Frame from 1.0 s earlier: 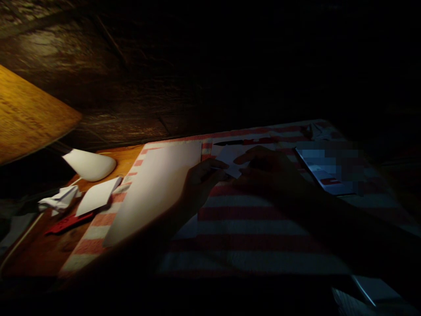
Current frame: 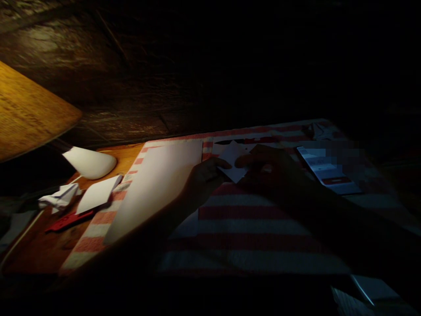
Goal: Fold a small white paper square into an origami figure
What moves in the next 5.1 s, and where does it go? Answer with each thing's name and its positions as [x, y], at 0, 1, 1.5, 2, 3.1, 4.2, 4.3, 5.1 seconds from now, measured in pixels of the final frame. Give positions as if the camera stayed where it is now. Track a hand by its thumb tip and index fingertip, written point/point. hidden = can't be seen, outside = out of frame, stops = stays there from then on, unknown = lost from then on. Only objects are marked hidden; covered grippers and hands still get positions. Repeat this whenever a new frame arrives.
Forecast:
small white folded origami paper: [233, 162] [232, 159] [235, 180] [235, 183] [236, 178] stops
left hand: [229, 180]/[229, 169] [225, 172]/[227, 169] [232, 184]/[235, 180] [231, 196]/[233, 194] [231, 185]/[234, 185] [231, 182]/[230, 180] stops
right hand: [245, 174]/[238, 168] [238, 179]/[238, 163] [243, 183]/[241, 179] [250, 191]/[237, 186] [245, 183]/[237, 182] [240, 181]/[239, 179] [240, 180]/[240, 179] [241, 181]/[244, 181]

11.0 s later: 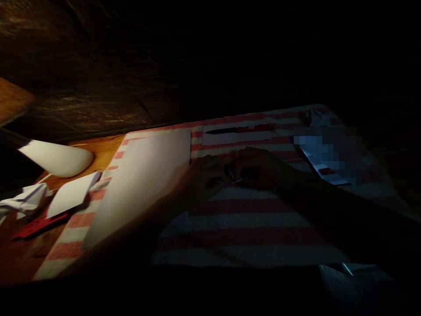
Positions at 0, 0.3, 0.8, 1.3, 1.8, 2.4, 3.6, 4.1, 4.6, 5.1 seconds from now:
right hand: [237, 183]/[236, 181] [237, 184]/[238, 183] [237, 188]/[238, 180] [233, 179]/[235, 171] [233, 179]/[232, 178] [233, 180]/[237, 183] [240, 188]/[234, 182] [238, 187]/[231, 183] [237, 182]/[233, 182] [235, 178]/[233, 180]

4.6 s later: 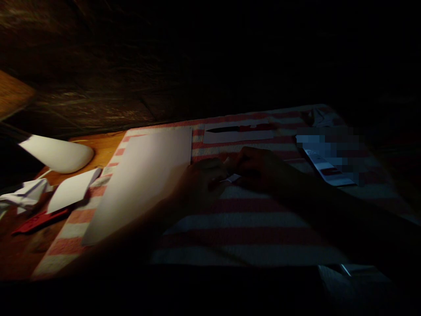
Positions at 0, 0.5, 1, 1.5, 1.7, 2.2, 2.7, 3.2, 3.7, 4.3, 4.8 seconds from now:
small white folded origami paper: [232, 176] [231, 174] [230, 172] [232, 174] [233, 178] [232, 181] [231, 170] [231, 175] [229, 178] [230, 185] [229, 189]
left hand: [225, 182]/[227, 183] [227, 177]/[226, 180] [226, 177]/[224, 180] [227, 179]/[226, 178] [228, 180]/[232, 180] [220, 176]/[223, 184] [219, 184]/[225, 161] [229, 172]/[226, 161] [227, 172]/[220, 174] [220, 181]/[221, 175] [217, 183]/[222, 180]
right hand: [238, 181]/[234, 181] [236, 177]/[234, 179] [237, 176]/[241, 173] [236, 183]/[235, 173] [236, 184]/[237, 181] [235, 195]/[226, 172] [237, 163]/[239, 154] [232, 167]/[232, 153] [231, 172]/[240, 166] [240, 175]/[246, 179] [241, 180]/[251, 190]

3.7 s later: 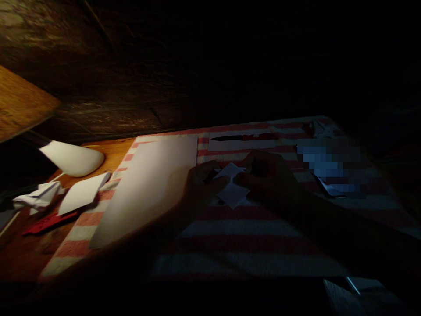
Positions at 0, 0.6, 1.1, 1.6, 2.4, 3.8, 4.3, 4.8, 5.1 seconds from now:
small white folded origami paper: [233, 185] [234, 192] [233, 196] [236, 195] [234, 199] [232, 175] [231, 196] [241, 180] [237, 166]
left hand: [231, 180]/[225, 181] [224, 188]/[225, 182] [222, 190]/[227, 187] [230, 187]/[221, 190] [224, 195]/[231, 190] [233, 182]/[225, 161] [231, 180]/[234, 175] [216, 161]/[223, 160] [228, 177]/[224, 162]
right hand: [235, 180]/[244, 173] [244, 183]/[250, 187] [245, 188]/[255, 198] [239, 189]/[246, 186] [245, 190]/[248, 197] [237, 192]/[242, 173] [237, 197]/[235, 185] [243, 177]/[243, 176] [244, 168]/[245, 168]

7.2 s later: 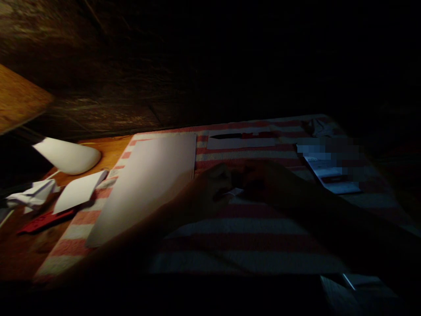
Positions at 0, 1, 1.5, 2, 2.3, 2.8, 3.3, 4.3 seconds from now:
small white folded origami paper: [235, 191] [236, 196] [234, 201] [235, 201] [236, 198] [234, 192] [230, 189] [227, 182]
left hand: [230, 195]/[230, 198] [227, 198]/[231, 201] [227, 202]/[239, 202] [228, 199]/[235, 205] [228, 198]/[240, 203] [229, 192]/[233, 200] [228, 193]/[231, 198] [225, 192]/[221, 192]
right hand: [243, 194]/[239, 195] [242, 201]/[241, 198] [241, 200]/[232, 197] [242, 202]/[239, 205] [242, 201]/[237, 205] [240, 196]/[230, 198] [239, 195]/[234, 191] [241, 188]/[250, 193]

